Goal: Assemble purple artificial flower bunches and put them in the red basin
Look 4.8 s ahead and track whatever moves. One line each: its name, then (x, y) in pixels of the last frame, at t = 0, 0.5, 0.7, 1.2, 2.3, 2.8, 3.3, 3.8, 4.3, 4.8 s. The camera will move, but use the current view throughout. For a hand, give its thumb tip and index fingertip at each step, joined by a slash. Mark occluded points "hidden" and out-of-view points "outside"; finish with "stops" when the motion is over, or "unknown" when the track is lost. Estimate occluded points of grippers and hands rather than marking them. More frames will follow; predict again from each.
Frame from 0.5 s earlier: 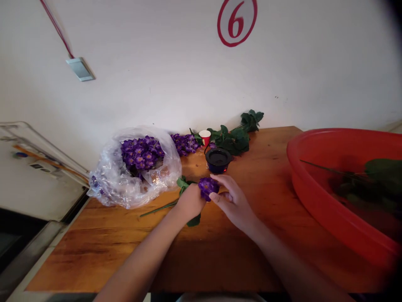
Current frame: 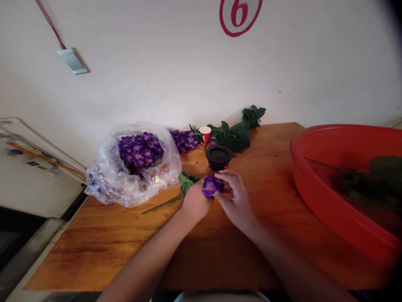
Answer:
green leafy artificial stem: (185, 190) (185, 188) (196, 199) (193, 203) (192, 209) (195, 202) (196, 194) (193, 192) (187, 181) (195, 193)
purple artificial flower cluster: (212, 186) (214, 189) (230, 177) (227, 176) (214, 191) (220, 185) (223, 182) (223, 182) (223, 182) (232, 159)
left hand: (209, 191)/(214, 187) (215, 190)/(215, 190) (205, 183)/(205, 178) (197, 188)/(201, 184) (199, 199)/(199, 191) (200, 192)/(198, 192) (201, 198)/(202, 199) (193, 183)/(194, 179) (193, 187)/(191, 181) (195, 186)/(196, 187)
right hand: (215, 190)/(215, 178) (223, 190)/(214, 193) (233, 179)/(231, 180) (230, 179)/(229, 179) (215, 192)/(214, 193) (222, 184)/(220, 186) (224, 181)/(223, 183) (224, 181)/(222, 182) (224, 182)/(222, 183) (234, 158)/(232, 157)

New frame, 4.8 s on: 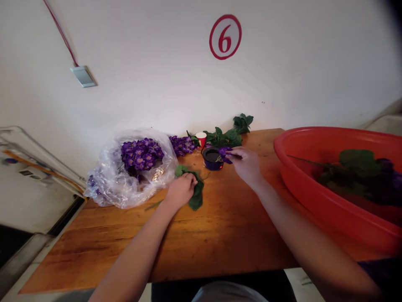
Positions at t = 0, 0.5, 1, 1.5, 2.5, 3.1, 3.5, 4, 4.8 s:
purple artificial flower cluster: (225, 155) (217, 149) (217, 148) (218, 147) (218, 176) (219, 176) (219, 176) (219, 177) (218, 183)
left hand: (193, 182)/(194, 184) (198, 184)/(199, 185) (200, 183)/(200, 186) (200, 184)/(199, 188) (199, 186)/(199, 188) (199, 185)/(199, 188) (199, 185)/(199, 188) (199, 185)/(199, 188) (200, 188)/(200, 191)
right hand: (227, 155)/(225, 154) (219, 150)/(215, 152) (221, 148)/(216, 148) (220, 148)/(216, 148) (218, 175)/(219, 175) (219, 177)/(220, 176) (220, 176)/(220, 176) (219, 177)/(221, 176) (210, 188)/(211, 187)

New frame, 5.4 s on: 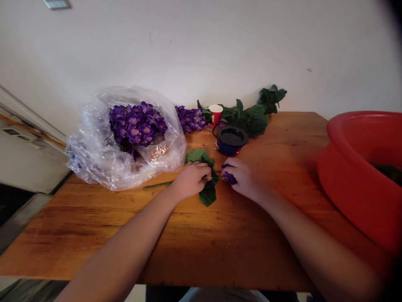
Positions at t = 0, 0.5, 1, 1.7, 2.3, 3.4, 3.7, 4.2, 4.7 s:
green leafy artificial stem: (203, 178) (204, 179) (204, 179) (204, 178) (204, 178) (200, 193) (200, 190) (199, 184) (199, 185)
purple artificial flower cluster: hidden hidden hidden hidden hidden hidden hidden (144, 114) (196, 181)
left hand: (206, 177)/(208, 181) (210, 177)/(209, 181) (209, 177)/(208, 181) (210, 177)/(210, 181) (210, 178)/(210, 181) (205, 169)/(212, 169) (206, 182)/(216, 175) (209, 183)/(209, 180) unknown
right hand: (230, 177)/(224, 179) (225, 176)/(224, 178) (224, 176)/(223, 177) (224, 175)/(221, 178) (222, 175)/(220, 178) (143, 152)/(135, 139) (153, 129)/(154, 126) (159, 124)/(152, 123) (210, 182)/(204, 180)

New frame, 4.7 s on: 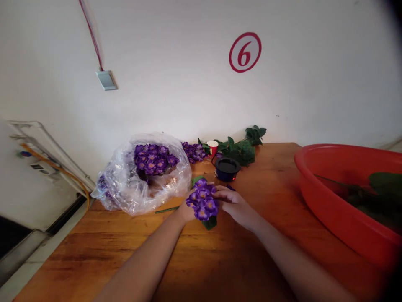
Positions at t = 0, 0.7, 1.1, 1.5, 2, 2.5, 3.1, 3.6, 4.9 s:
green leafy artificial stem: (205, 207) (205, 207) (205, 206) (204, 208) (207, 203) (208, 212) (210, 217) stops
purple artificial flower cluster: (231, 189) (231, 189) (231, 189) (231, 189) (232, 196) (232, 199) (236, 209) stops
purple artificial flower cluster: (203, 200) (208, 198) (207, 201) (207, 198) (235, 182) (242, 176) (241, 178) (245, 170) (228, 161)
right hand: (213, 201)/(209, 200) (214, 203)/(210, 185) (212, 204)/(203, 196) (212, 207)/(202, 198) (239, 182)/(237, 182) (244, 176)/(244, 176) (243, 177)/(244, 177) (248, 168)/(248, 169) (234, 159)/(229, 162)

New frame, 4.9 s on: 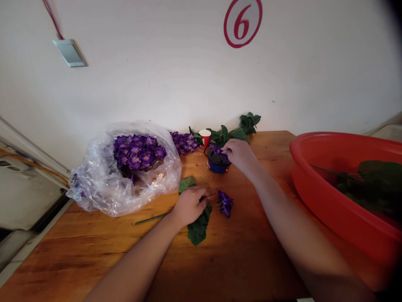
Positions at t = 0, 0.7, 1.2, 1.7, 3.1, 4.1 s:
purple artificial flower cluster: (220, 154) (222, 161) (230, 182) (230, 181) (230, 182) (229, 188)
right hand: (227, 151)/(221, 154) (227, 159)/(226, 159) (230, 179)/(231, 178) (230, 180)/(231, 179) (231, 182)/(233, 180) (224, 196)/(222, 189)

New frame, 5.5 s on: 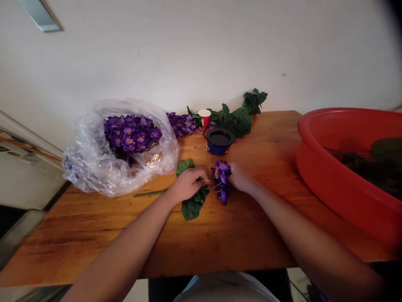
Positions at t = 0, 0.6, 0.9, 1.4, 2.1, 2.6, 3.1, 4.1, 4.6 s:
green leafy artificial stem: (192, 194) (199, 180) (200, 171) (197, 177) (193, 181) (196, 186) (201, 193) (200, 193) (197, 204)
purple artificial flower cluster: (222, 192) (236, 177) (240, 173) (238, 181) (236, 180) (234, 179) (233, 185) (232, 192) hidden
purple artificial flower cluster: (222, 172) (234, 160) (239, 151) (237, 157) (235, 157) (234, 156) (230, 157) (228, 170) hidden
left hand: (207, 180)/(207, 184) (193, 159)/(195, 163) (189, 157)/(188, 156) (166, 157)/(185, 158) (194, 160)/(199, 162) (198, 182)/(204, 176) (198, 190)/(200, 188) (201, 184)/(203, 187) (204, 178)/(208, 167)
right hand: (222, 179)/(217, 178) (237, 165)/(228, 166) (236, 165)/(231, 164) (237, 171)/(230, 174) (231, 174)/(226, 170) (231, 173)/(226, 170) (234, 170)/(226, 169) (222, 167)/(226, 164) (125, 159)/(123, 155)

